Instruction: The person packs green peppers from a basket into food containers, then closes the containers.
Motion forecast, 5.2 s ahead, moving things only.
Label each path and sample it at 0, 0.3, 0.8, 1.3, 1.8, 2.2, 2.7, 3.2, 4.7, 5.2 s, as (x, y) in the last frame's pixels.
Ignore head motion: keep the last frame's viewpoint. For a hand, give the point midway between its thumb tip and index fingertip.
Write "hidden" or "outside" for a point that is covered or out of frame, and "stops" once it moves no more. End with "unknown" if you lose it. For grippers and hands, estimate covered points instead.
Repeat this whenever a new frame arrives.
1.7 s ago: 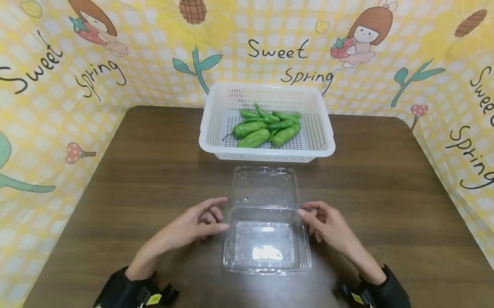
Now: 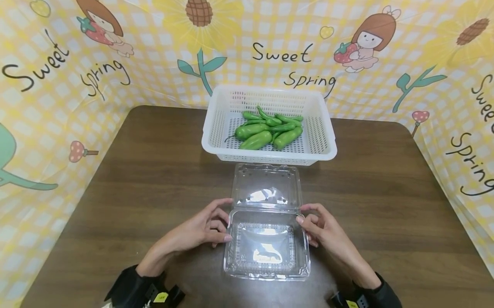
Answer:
clear plastic clamshell container: (266, 227) (267, 228) (267, 229) (266, 230) (267, 230) (266, 231) (265, 229) (265, 225) (241, 204) (233, 201)
left hand: (224, 217) (224, 218) (225, 217) (225, 217) (226, 218) (227, 219) (229, 217) (229, 214) (206, 192) (200, 189)
right hand: (290, 213) (291, 215) (291, 217) (291, 219) (290, 219) (289, 219) (288, 218) (285, 213) (263, 189) (255, 185)

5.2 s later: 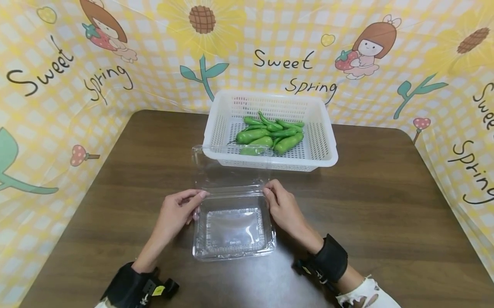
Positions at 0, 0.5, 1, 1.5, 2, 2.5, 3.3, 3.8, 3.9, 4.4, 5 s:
clear plastic clamshell container: (233, 206) (225, 205) (220, 202) (212, 201) stops
pair of slender green peppers: (284, 133) (284, 133) (284, 133) (284, 133) (284, 133) (284, 133) (284, 133) (284, 133) (284, 133) (284, 133) (271, 132)
left hand: (200, 193) (194, 192) (189, 191) (180, 191) stops
right hand: (256, 190) (248, 186) (243, 181) (236, 179) (251, 180) (277, 137) (277, 121) (273, 124) (273, 125) (270, 131) (267, 131)

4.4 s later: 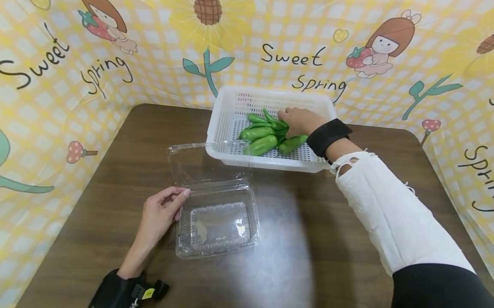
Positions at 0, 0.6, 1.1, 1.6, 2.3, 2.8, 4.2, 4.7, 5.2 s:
pair of slender green peppers: (281, 134) (279, 134) (280, 133) (280, 133) (283, 128) (285, 126) (290, 135) (293, 142) (294, 153)
right hand: (275, 130) (271, 130) (269, 132) (269, 131) (272, 130) (274, 127) (278, 137) (279, 144) (279, 151)

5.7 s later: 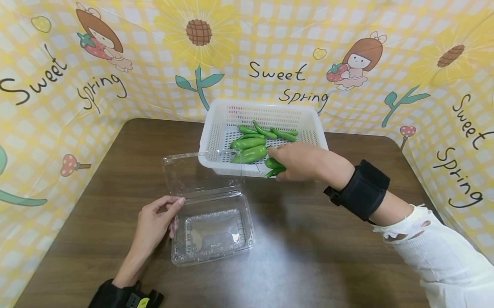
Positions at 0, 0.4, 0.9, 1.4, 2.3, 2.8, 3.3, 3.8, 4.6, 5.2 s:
clear plastic clamshell container: (209, 210) (209, 209) (209, 209) (209, 209) (200, 208) stops
pair of slender green peppers: (273, 168) (264, 180) (246, 193) (232, 205) (211, 221) (207, 227) (207, 232) (207, 231) (203, 228) (202, 229)
right hand: (267, 172) (259, 183) (242, 192) (228, 201) (207, 216) stops

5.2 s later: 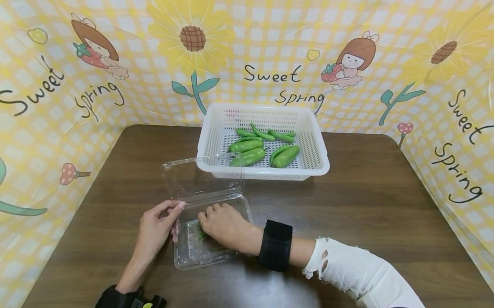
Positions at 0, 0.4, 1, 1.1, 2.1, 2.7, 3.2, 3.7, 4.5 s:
clear plastic clamshell container: (198, 209) (197, 209) (197, 209) (197, 209) (197, 209) (210, 211) stops
pair of slender green peppers: (201, 233) (202, 235) (202, 235) (202, 235) (203, 234) (217, 222) stops
right hand: (203, 219) (202, 220) (199, 220) (198, 221) (201, 223) (210, 189) (233, 149) (252, 125) (269, 110)

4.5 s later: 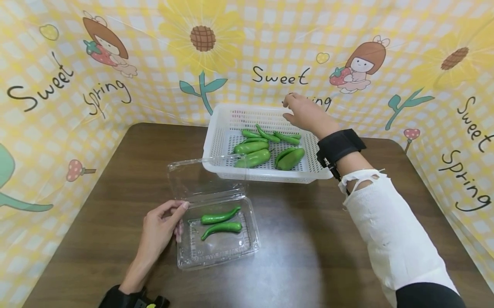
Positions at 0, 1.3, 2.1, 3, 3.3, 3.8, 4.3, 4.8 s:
right hand: (276, 112) (283, 129) (286, 136) stops

